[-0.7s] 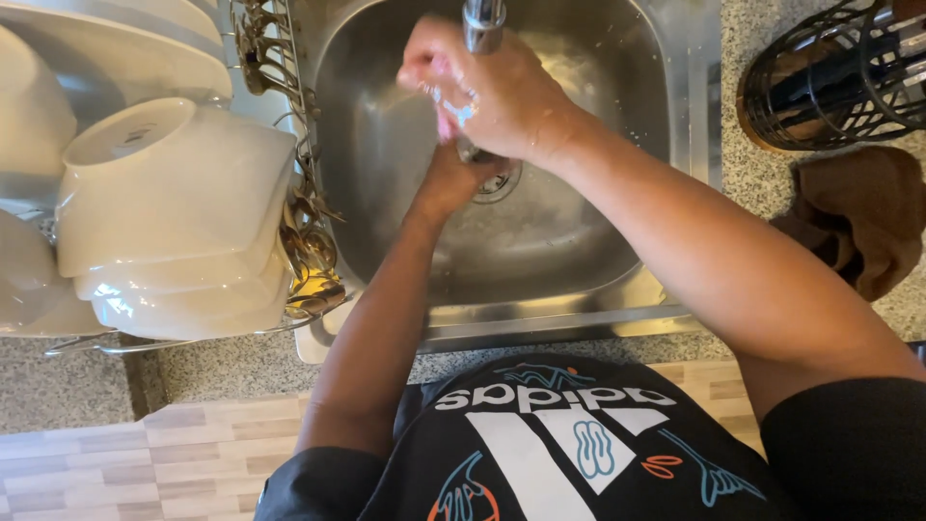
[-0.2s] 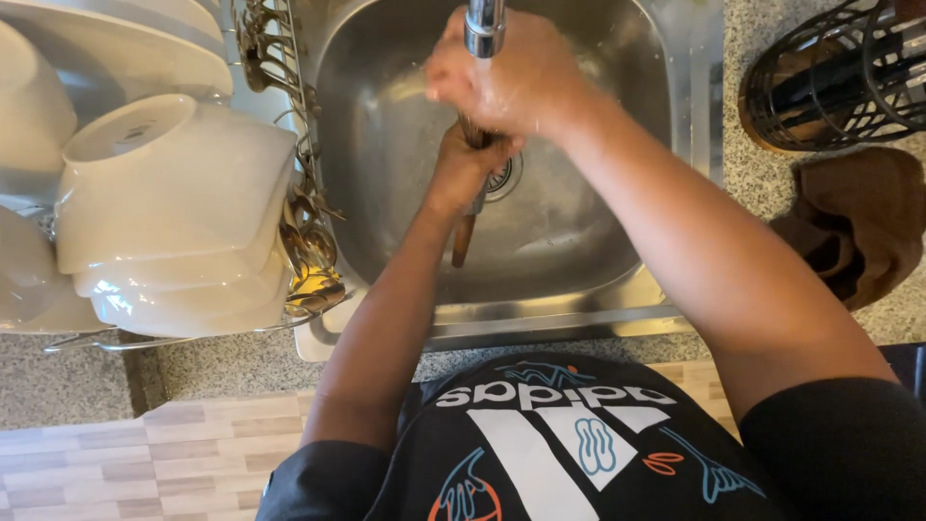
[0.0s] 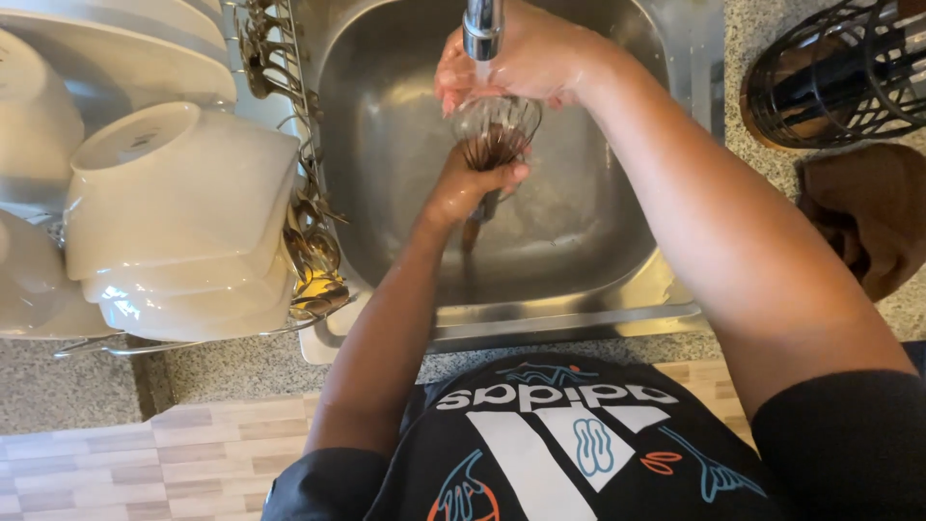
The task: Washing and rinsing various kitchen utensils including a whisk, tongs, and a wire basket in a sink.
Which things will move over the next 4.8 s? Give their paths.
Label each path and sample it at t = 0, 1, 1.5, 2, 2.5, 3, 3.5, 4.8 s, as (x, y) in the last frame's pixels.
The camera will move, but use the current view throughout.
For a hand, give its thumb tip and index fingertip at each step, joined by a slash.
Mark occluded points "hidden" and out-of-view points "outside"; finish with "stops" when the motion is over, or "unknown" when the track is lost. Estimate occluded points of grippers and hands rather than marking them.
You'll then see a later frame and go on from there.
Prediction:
pair of wire whisks with wooden and steel handles: (489, 159) (481, 154) (479, 153) (477, 157) (463, 142) (471, 118) (468, 105) (443, 101)
pink dishcloth: (453, 93) (457, 73) (439, 88) hidden hidden hidden (488, 164) (530, 103)
left hand: (526, 170)/(525, 152) (520, 164)/(509, 164) (504, 145)/(503, 150) (514, 147)/(492, 150) (464, 93)/(481, 104) (477, 77)/(515, 81) (462, 38)/(467, 63) (456, 77)/(466, 86)
right hand: (431, 81)/(446, 99) (431, 48)/(445, 68) (416, 34)/(429, 64) (435, 79)/(436, 80) (427, 140)/(408, 122) (472, 151)/(468, 115) (479, 168)/(466, 133) (526, 87)/(526, 68)

